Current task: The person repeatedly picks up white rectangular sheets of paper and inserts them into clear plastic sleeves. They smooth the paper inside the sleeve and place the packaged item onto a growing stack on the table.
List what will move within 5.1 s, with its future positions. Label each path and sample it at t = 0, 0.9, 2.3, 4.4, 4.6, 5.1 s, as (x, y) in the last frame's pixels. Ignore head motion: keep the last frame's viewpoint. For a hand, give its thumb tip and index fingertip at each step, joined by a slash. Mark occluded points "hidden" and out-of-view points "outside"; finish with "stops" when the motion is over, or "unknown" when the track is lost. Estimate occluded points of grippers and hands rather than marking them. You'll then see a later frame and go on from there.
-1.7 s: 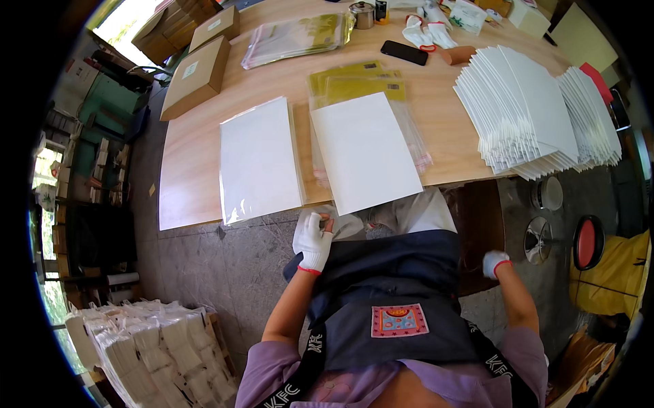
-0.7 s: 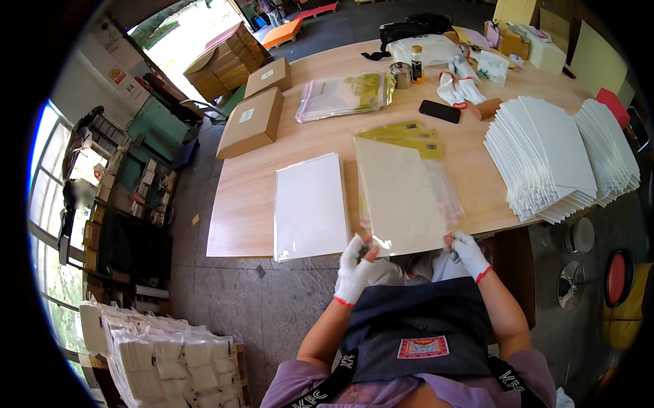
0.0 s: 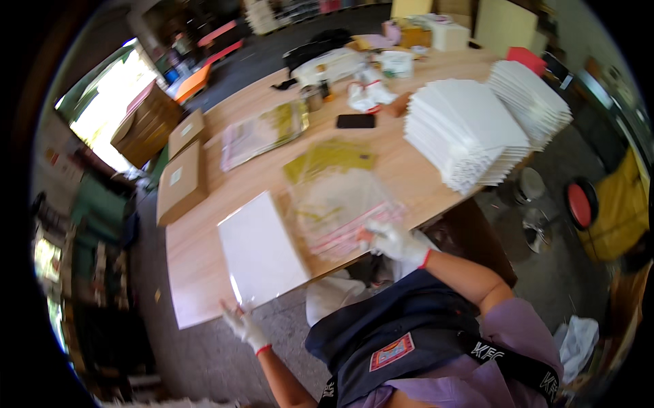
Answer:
white paper sheet: (484, 112) (490, 133) (408, 235) (355, 216) (351, 219) (352, 225)
clear plastic sleeve: (342, 204) (342, 199) (351, 195) (355, 216) (351, 219) (352, 225)
left hand: (239, 309)/(221, 302) (356, 233)/(353, 216) (335, 229)/(344, 220) (353, 284)/(355, 284) (349, 287)/(347, 282) (345, 279)/(340, 276)
right hand: (367, 235)/(360, 237) (509, 185)/(513, 182) (459, 245)/(449, 239) (469, 228)/(467, 229) (485, 271)/(487, 267) (407, 243)/(414, 238)

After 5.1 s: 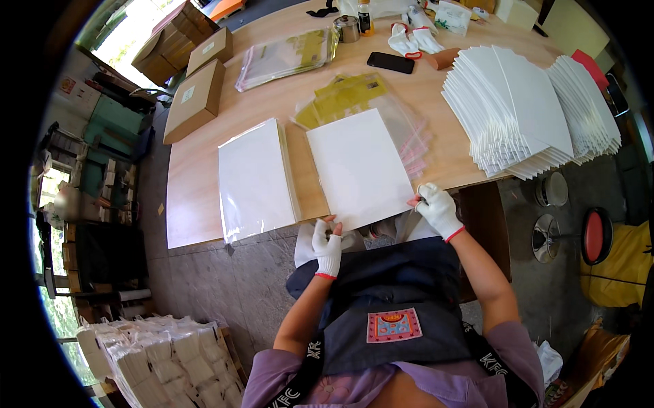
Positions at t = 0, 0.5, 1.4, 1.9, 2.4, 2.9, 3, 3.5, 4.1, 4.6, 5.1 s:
white paper sheet: (360, 168) (327, 162) (259, 177) (254, 180) stops
clear plastic sleeve: (360, 168) (327, 162) (259, 177) (254, 180) stops
white paper sheet: (532, 99) (532, 99) (532, 99) (538, 106) (470, 166) (422, 202) (421, 201) (416, 200) (371, 156) (364, 156) (362, 166)
clear plastic sleeve: hidden hidden (367, 139) (357, 134) (351, 135) (361, 134) (361, 135) (363, 141) (368, 153) (364, 157) (362, 166)
left hand: (340, 224)/(335, 219) (293, 225)/(287, 213) (242, 236)/(227, 224) (373, 193)/(370, 173) (351, 176)/(352, 165) (340, 170)/(346, 163) (343, 170)/(352, 163) (357, 184)/(333, 166) (390, 218)/(392, 212) (355, 224)/(359, 228) (342, 238)/(339, 237)
right hand: (414, 202)/(423, 199) (382, 206)/(380, 209) (559, 160)/(552, 158) (572, 156)/(568, 153) (533, 200)/(524, 183) (471, 233)/(464, 218) (470, 231)/(463, 217) (465, 232)/(457, 225) (413, 205)/(402, 199) (368, 227)/(369, 223) (487, 223)/(489, 226)

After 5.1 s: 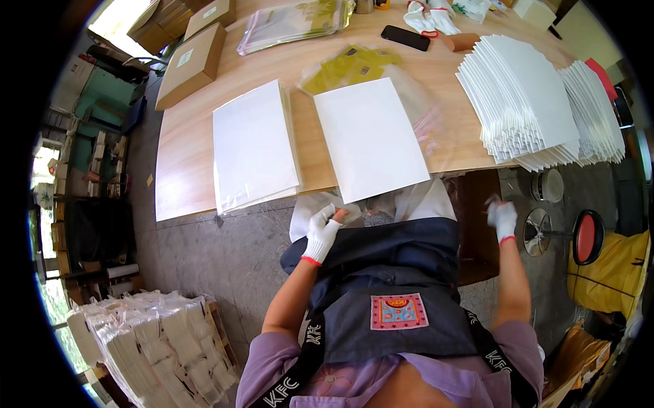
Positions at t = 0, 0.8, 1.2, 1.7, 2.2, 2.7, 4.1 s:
white paper sheet: (370, 139) (366, 141) (256, 133) (252, 147) stops
clear plastic sleeve: (370, 139) (366, 141) (255, 133) (252, 147) stops
white paper sheet: (538, 89) (538, 89) (538, 89) (538, 89) (543, 98) (501, 140) (420, 168)
left hand: (342, 212)/(339, 211) (337, 190)/(334, 181) (222, 201)/(218, 189) (227, 224)/(207, 213) (412, 171)/(410, 148) (370, 149)/(364, 140) (392, 155)/(397, 146)
right hand: (487, 210)/(489, 213) (426, 175)/(432, 180) (322, 170)/(322, 175) (486, 153)/(479, 148) (553, 141)/(552, 146) (545, 188)/(540, 173) (461, 211)/(450, 201)

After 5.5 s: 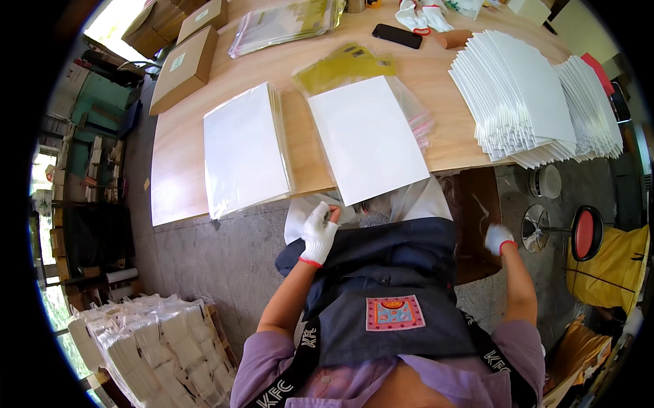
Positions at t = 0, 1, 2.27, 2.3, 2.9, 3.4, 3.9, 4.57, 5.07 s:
white paper sheet: (368, 139) (315, 132) (244, 148) stops
clear plastic sleeve: (368, 139) (316, 132) (244, 148) stops
white paper sheet: (533, 87) (533, 87) (539, 93) (539, 92) (532, 105) (443, 186) (426, 186) (427, 182) (419, 179)
clear plastic sleeve: hidden hidden (363, 110) (364, 109) (374, 110) (375, 103) (371, 106) (367, 105) (366, 109)
left hand: (338, 214)/(336, 210) (277, 199)/(270, 185) (342, 150)/(348, 140) (342, 147)/(348, 138) (371, 144)/(368, 138) (352, 148)/(359, 138) (351, 148)/(361, 141) (347, 147)/(362, 129) (365, 162)/(337, 147)
right hand: (490, 219)/(496, 218) (380, 176)/(378, 178) (530, 133)/(536, 129) (531, 132)/(536, 128) (570, 156)/(556, 150) (508, 204)/(496, 189) (476, 220)/(469, 209) (475, 211)/(468, 201) (463, 217)/(457, 209)

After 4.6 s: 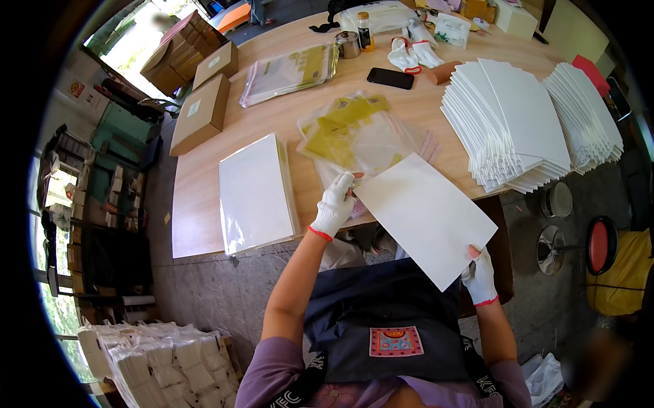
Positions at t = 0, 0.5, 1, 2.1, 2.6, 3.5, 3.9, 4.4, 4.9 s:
white paper sheet: (425, 219) (417, 217) (381, 188) (371, 181) (365, 182) (264, 189) (256, 193) stops
clear plastic sleeve: (365, 151) (364, 155) (376, 177) (372, 181) (365, 182) (264, 189) (256, 193) stops
white paper sheet: (527, 110) (527, 110) (527, 110) (527, 110) (527, 110) (527, 110) (527, 110) (529, 116) (530, 135)
left hand: (348, 191)/(360, 175) (365, 204)/(339, 192) (399, 245)/(400, 237) (343, 249)/(345, 248) (341, 236)/(334, 232) (237, 243)/(225, 232) (286, 230)/(275, 215) (357, 219)/(353, 206) (338, 199)/(343, 190)
right hand: (472, 243)/(466, 234) (461, 250)/(455, 243) (415, 239)/(408, 233) (490, 247)/(491, 248) (417, 216)/(426, 214) (324, 207)/(327, 197) (350, 191)/(354, 174) (514, 147)/(521, 143) (510, 209)/(515, 214)

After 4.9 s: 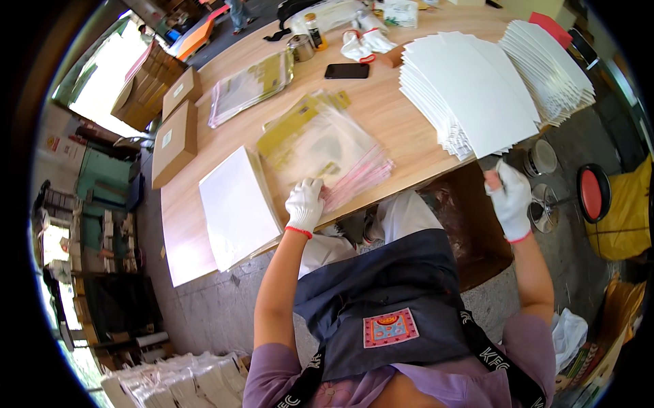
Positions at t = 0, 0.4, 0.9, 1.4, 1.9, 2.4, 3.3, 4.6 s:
white paper sheet: (488, 94) (488, 91) (391, 214) (389, 195) (377, 198) (331, 162) (333, 172) (232, 207)
clear plastic sleeve: (325, 151) (323, 150) (318, 147) (321, 147) (326, 156) (334, 161) (335, 171) (233, 207)
left hand: (317, 197)/(320, 188) (315, 197)/(319, 187) (312, 202)/(315, 188) (311, 196)/(317, 177) (338, 197)/(355, 187) (362, 220)/(368, 217) (326, 241)/(331, 242) (219, 258)/(214, 250)
right hand: (484, 170)/(491, 175) (521, 130)/(519, 127) (453, 210)/(441, 201) (444, 211)/(434, 201) (437, 217)/(426, 208) (384, 207)/(375, 204) (482, 212)/(485, 212) (282, 226)/(293, 230)

